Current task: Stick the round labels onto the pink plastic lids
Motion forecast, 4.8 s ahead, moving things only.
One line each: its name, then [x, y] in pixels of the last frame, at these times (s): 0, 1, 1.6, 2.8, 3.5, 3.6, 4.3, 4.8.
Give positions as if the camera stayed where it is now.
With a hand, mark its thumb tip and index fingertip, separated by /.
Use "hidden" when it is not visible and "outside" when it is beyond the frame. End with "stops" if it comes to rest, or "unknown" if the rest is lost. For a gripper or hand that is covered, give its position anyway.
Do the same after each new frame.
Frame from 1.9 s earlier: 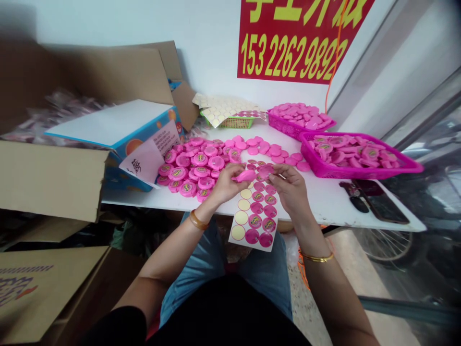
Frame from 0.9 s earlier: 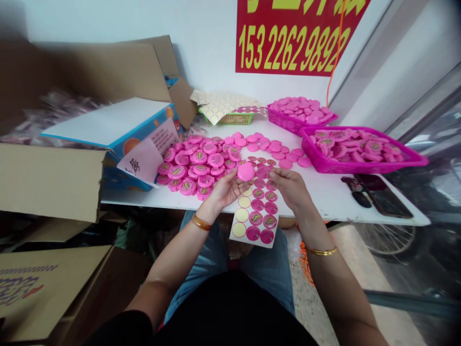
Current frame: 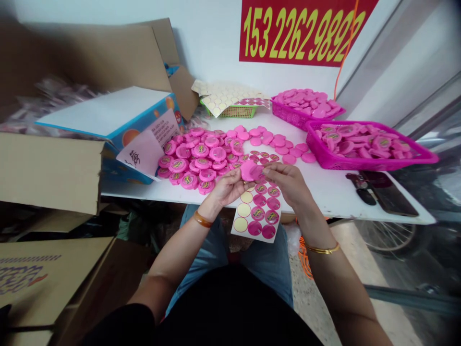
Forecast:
pink plastic lid: [249, 170] [250, 173] [251, 173] [246, 179] [250, 186] [252, 187] [253, 172] [252, 168]
sheet of round labels: [259, 198] [259, 198] [259, 198] [259, 198] [271, 208] [276, 204] [278, 194] [275, 187]
round pink label: [256, 171] [251, 171] [252, 172] [246, 178] [249, 175] [250, 175] [253, 172] [252, 168]
round pink label with gold logo: hidden hidden hidden hidden [259, 181] [264, 181] [268, 182] [269, 176]
round pink label: [254, 228] [254, 228] [254, 228] [254, 228] [266, 249] [270, 249] hidden hidden
round pink label with gold logo: [257, 213] [257, 213] [257, 213] [257, 213] [269, 236] [272, 238] hidden hidden
left hand: [244, 172]/[248, 171] [247, 173]/[248, 175] [248, 173]/[248, 177] [239, 181]/[244, 180] [262, 182]/[255, 183] [268, 184]/[259, 183] [268, 185]/[264, 180] [267, 179]/[261, 173]
right hand: [263, 171]/[263, 171] [258, 171]/[258, 174] [258, 171]/[258, 175] [273, 182]/[269, 180] [287, 212]/[283, 206] [287, 204]/[284, 194] [274, 179]/[271, 175] [276, 173]/[271, 170]

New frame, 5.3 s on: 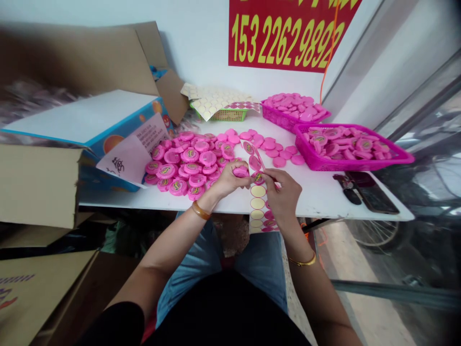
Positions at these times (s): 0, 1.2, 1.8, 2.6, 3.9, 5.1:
pink plastic lid: [241, 171] [240, 169] [241, 174] [226, 158] [236, 174] [236, 176]
sheet of round labels: [262, 187] [261, 187] [262, 190] [260, 197] stops
round pink label with gold logo: [258, 178] [257, 174] [256, 176] [254, 168] [237, 175] [237, 176]
left hand: [257, 181]/[250, 175] [258, 175]/[251, 170] [252, 164]/[247, 168] [228, 146]/[229, 152] [230, 167]/[239, 168] [231, 170]/[234, 173]
right hand: [267, 174]/[262, 172] [267, 172]/[262, 170] [265, 174]/[260, 173] [255, 165]/[258, 172] [239, 173]/[244, 174] [238, 174]/[245, 177]

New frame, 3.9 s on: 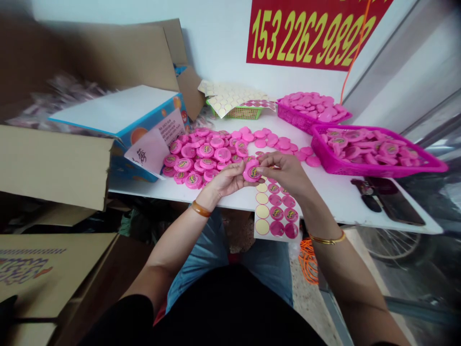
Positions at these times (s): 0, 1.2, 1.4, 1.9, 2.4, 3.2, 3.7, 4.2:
pink plastic lid: [252, 171] [252, 172] [252, 173] [252, 173] [251, 174] [244, 161] hidden hidden
sheet of round labels: [274, 196] [274, 196] [274, 196] [274, 196] [274, 196] [278, 196] [280, 202] [285, 205]
round pink label: [277, 229] [277, 229] [277, 229] [277, 229] [277, 229] [280, 231] [285, 242] [291, 245]
round pink label with gold logo: [276, 213] [276, 213] [276, 213] [276, 213] [276, 213] [281, 222] [284, 228] [289, 232]
left hand: [246, 163]/[255, 165] [247, 166]/[250, 170] [247, 166]/[249, 170] [247, 168]/[246, 173] [247, 167]/[251, 170] [251, 162]/[253, 165] [270, 162]/[266, 154] unknown
right hand: [256, 169]/[261, 171] [255, 170]/[261, 174] [255, 170]/[260, 174] [253, 170]/[259, 172] [253, 169]/[258, 170] [279, 215]/[282, 195] [283, 218]/[284, 202] [295, 217]/[288, 206]

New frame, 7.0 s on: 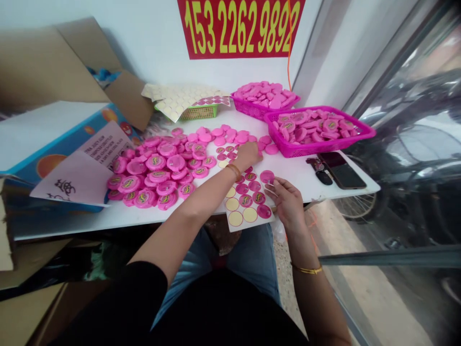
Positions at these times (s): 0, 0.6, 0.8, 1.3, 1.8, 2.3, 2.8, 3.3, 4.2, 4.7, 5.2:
pink plastic lid: [259, 154] [224, 164] [213, 176] [207, 181] [204, 185] [205, 184] [205, 184] [205, 185] [207, 187] stops
round pink label: [267, 177] [248, 170] [240, 170] [221, 177] [216, 179] [220, 178] [213, 181] [203, 184] [205, 187] [206, 187] [209, 188]
left hand: [261, 159]/[257, 152] [223, 164]/[227, 159] [206, 174]/[216, 174] [195, 170]/[214, 173] [197, 181]/[206, 182] [196, 181]/[206, 182] [199, 182]/[202, 181] [199, 183]/[209, 178] [200, 185]/[204, 186] [200, 184]/[201, 189] [203, 186]/[202, 190]
right hand: [274, 182]/[275, 181] [259, 175]/[258, 172] [245, 178]/[249, 170] [228, 177]/[228, 171] [222, 178]/[226, 167] [224, 180]/[228, 173] [218, 182]/[221, 168] [207, 183]/[218, 158] [207, 182]/[219, 158] [212, 183]/[219, 158] [214, 185]/[219, 160]

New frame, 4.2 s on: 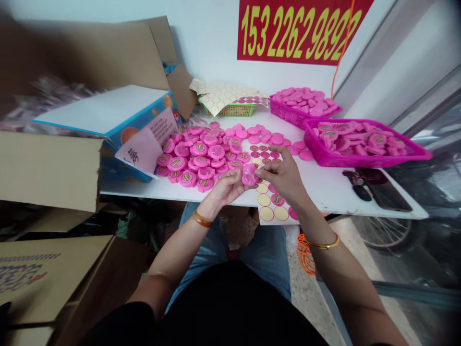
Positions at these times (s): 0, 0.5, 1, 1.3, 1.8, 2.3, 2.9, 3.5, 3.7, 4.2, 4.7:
pink plastic lid: [250, 176] [250, 176] [252, 177] [258, 187] [250, 244] hidden hidden hidden hidden [226, 168] [239, 174]
sheet of round labels: [273, 185] [273, 185] [273, 185] [273, 185] [272, 183] [282, 198] [283, 192] [271, 185] [267, 182] [261, 185] [261, 185]
round pink label: [250, 175] [251, 175] [252, 177] [258, 184] [250, 244] hidden hidden hidden hidden [226, 168] hidden
round pink label with gold logo: [277, 200] [277, 200] [276, 199] [276, 199] [275, 198] [291, 217] [294, 210] [277, 199] [281, 186] [264, 173] [273, 172]
left hand: [244, 173]/[247, 175] [245, 172]/[245, 177] [246, 174]/[245, 178] [252, 183]/[255, 186] [258, 226]/[263, 240] [289, 237]/[291, 219] [285, 222]/[294, 202] [263, 174]/[261, 176] [252, 177]/[250, 177] [222, 156]/[237, 158] [232, 163]/[246, 166]
right hand: [255, 171]/[267, 151] [259, 172]/[267, 151] [259, 175]/[267, 153] [255, 186]/[263, 167] [298, 221]/[310, 217] [310, 225]/[309, 216] [305, 208]/[300, 204] [284, 199]/[281, 198] [288, 189]/[286, 190] [277, 174]/[274, 176] [276, 178]/[278, 170]

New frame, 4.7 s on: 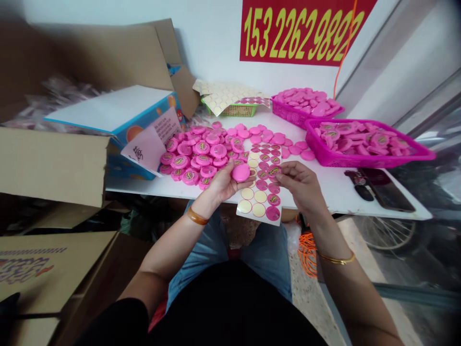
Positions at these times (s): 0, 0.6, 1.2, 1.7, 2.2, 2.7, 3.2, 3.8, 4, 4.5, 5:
pink plastic lid: [241, 172] [243, 172] [246, 170] [251, 175] [251, 173] [252, 174] [252, 174] [253, 178] [253, 181] [254, 175] [257, 177]
round pink label with gold logo: [274, 171] [264, 168] [266, 168] [258, 170] [253, 173] [253, 174] [253, 174] [253, 177] [253, 179] hidden hidden
left hand: [233, 161]/[248, 165] [239, 168]/[248, 163] [239, 166]/[248, 160] [245, 175]/[249, 175] [243, 172]/[246, 172] [245, 173]/[241, 178] [246, 174]/[242, 178] [248, 175]/[244, 181] [247, 179]/[248, 183] [262, 190]/[257, 163] [264, 185]/[263, 171]
right hand: [276, 176]/[279, 168] [268, 173]/[272, 169] [273, 170]/[274, 171] [264, 170]/[265, 171] [259, 172]/[260, 175] [258, 172]/[259, 176] [258, 172]/[259, 176] [256, 177]/[259, 174] [253, 179]/[264, 161] [261, 178]/[262, 175] [261, 177]/[263, 180]

